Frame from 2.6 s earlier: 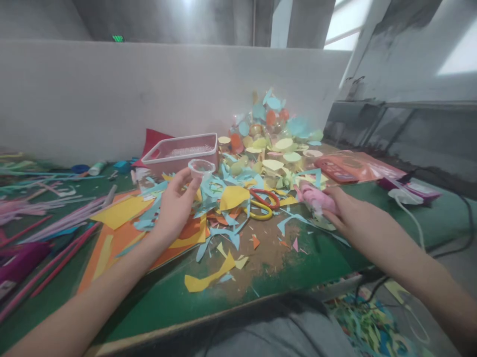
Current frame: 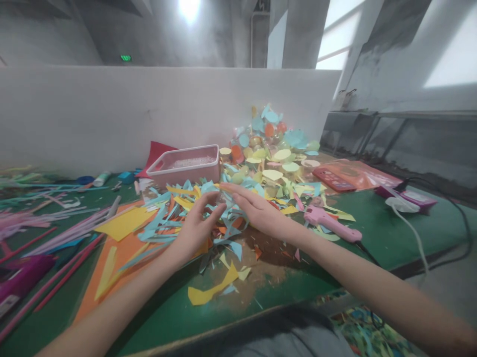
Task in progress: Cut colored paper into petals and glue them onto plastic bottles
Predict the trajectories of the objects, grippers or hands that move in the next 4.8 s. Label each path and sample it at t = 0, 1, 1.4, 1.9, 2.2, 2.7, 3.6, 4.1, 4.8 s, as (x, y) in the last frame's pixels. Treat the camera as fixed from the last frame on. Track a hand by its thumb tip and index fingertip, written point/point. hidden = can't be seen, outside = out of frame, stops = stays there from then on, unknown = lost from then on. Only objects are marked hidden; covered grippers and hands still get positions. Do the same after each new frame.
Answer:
small clear plastic cup: (220, 198) (219, 201) (219, 200) (222, 202) (222, 200) (237, 239) (242, 244) (222, 213) (208, 191)
yellow paper piece: (224, 186) (220, 187) (220, 187) (230, 195) (229, 195) (248, 246) (250, 252) (230, 218) (211, 188)
scissors with red and yellow handles: (253, 213) (253, 213) (253, 213) (253, 213) (253, 213) (253, 213) (253, 213) (253, 213) (245, 207)
left hand: (225, 204)/(222, 197) (223, 203)/(223, 196) (222, 203)/(221, 196) (223, 203)/(220, 194) (223, 204)/(220, 192) (246, 248)/(251, 229) (253, 255)/(256, 235) (228, 209)/(229, 205) (213, 194)/(206, 181)
right hand: (231, 195)/(215, 186) (224, 213)/(214, 188) (219, 221)/(214, 186) (239, 188)/(228, 173) (259, 175)/(247, 184) (258, 179)/(254, 185) (249, 181)/(246, 191) (247, 189)/(252, 199) (251, 210)/(256, 210)

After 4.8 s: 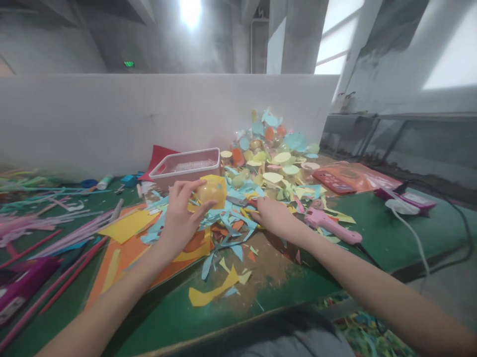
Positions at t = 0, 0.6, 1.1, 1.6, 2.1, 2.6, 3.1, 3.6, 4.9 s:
small clear plastic cup: (209, 194) (197, 186) (197, 192) (198, 192) (199, 194) (200, 194) (201, 194) (198, 194) (204, 196)
yellow paper piece: (213, 191) (201, 184) (201, 189) (203, 189) (205, 190) (204, 189) (205, 189) (203, 187) (207, 187)
scissors with red and yellow handles: (246, 209) (240, 194) (235, 204) (234, 204) (233, 203) (233, 202) stops
left hand: (214, 197)/(207, 184) (202, 189)/(190, 183) (204, 190)/(187, 193) (206, 193)/(191, 192) (208, 196)/(196, 192) (208, 196)/(197, 191) (207, 196)/(198, 189) (204, 197)/(199, 182) (206, 201)/(209, 185)
right hand: (252, 212)/(257, 212) (230, 210)/(244, 207) (226, 217)/(239, 211) (227, 217)/(244, 216) (227, 215)/(244, 217) (227, 212)/(243, 218) (226, 214)/(246, 219) (228, 216)/(245, 218) (230, 216)/(249, 219)

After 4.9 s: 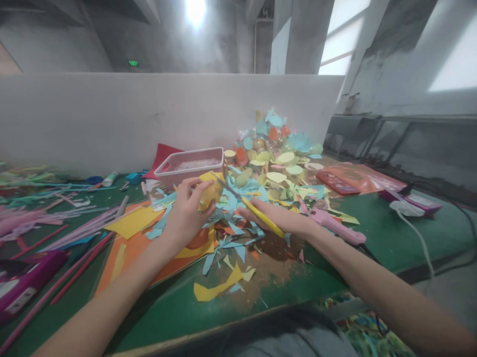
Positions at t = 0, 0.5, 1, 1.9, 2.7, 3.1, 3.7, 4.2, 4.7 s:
left hand: (211, 199)/(214, 183) (210, 200)/(219, 186) (209, 201)/(218, 187) (205, 201)/(222, 193) (210, 204)/(225, 191) (205, 202)/(222, 192) (209, 201)/(219, 193) (210, 202)/(222, 198) (210, 203)/(223, 199)
right hand: (235, 214)/(253, 217) (235, 211)/(252, 217) (236, 209)/(256, 219) (234, 211)/(253, 220) (237, 209)/(255, 222) (235, 210)/(256, 220) (235, 216)/(254, 220) (235, 213)/(254, 224) (235, 210)/(268, 220)

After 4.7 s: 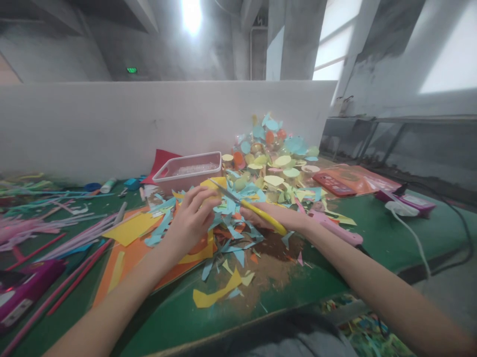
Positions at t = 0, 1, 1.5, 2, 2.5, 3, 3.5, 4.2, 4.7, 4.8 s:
left hand: (208, 208)/(221, 204) (206, 203)/(215, 188) (204, 204)/(216, 189) (204, 207)/(221, 194) (203, 207)/(220, 199) (208, 203)/(216, 196) (205, 206)/(219, 199) (207, 208)/(224, 203) stops
right hand: (232, 215)/(266, 224) (236, 215)/(258, 220) (234, 222)/(249, 223) (234, 216)/(253, 226) (235, 214)/(259, 224) (236, 217)/(255, 217) (236, 217)/(251, 219) (235, 212)/(258, 222) stops

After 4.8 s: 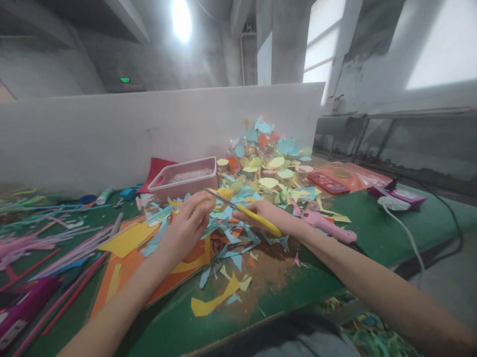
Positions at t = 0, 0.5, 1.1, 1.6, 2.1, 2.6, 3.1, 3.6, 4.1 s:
small clear plastic cup: (206, 202) (207, 203) (210, 203) (209, 203) (207, 206) (198, 208) (199, 210) (192, 209) hidden
yellow paper piece: (212, 193) (217, 191) (216, 191) (216, 192) (211, 207) (203, 206) (202, 209) (196, 205) hidden
left hand: (205, 214)/(218, 208) (206, 211)/(212, 199) (208, 214)/(217, 202) (207, 213)/(217, 203) (208, 213)/(214, 204) (206, 207)/(201, 189) (205, 209)/(207, 207) (190, 201)/(192, 201) (176, 197)/(174, 190)
right hand: (231, 217)/(255, 222) (233, 223)/(248, 221) (233, 218)/(251, 220) (234, 220)/(250, 220) (235, 208)/(253, 209) (235, 220)/(248, 205) (238, 223)/(245, 204) (238, 223)/(245, 206) (237, 220)/(244, 202)

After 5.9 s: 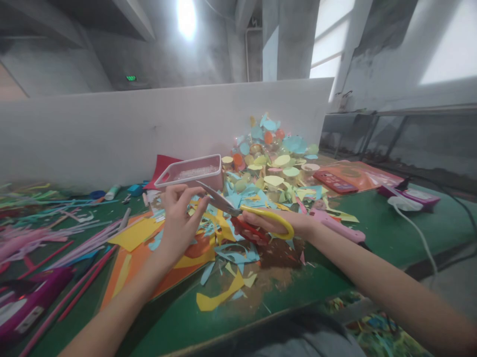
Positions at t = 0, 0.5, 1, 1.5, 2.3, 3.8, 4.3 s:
left hand: (205, 197)/(205, 192) (203, 197)/(205, 197) (191, 190)/(196, 195) (173, 185)/(178, 193) (197, 190)/(197, 196) (203, 196)/(196, 189) (202, 195)/(198, 192)

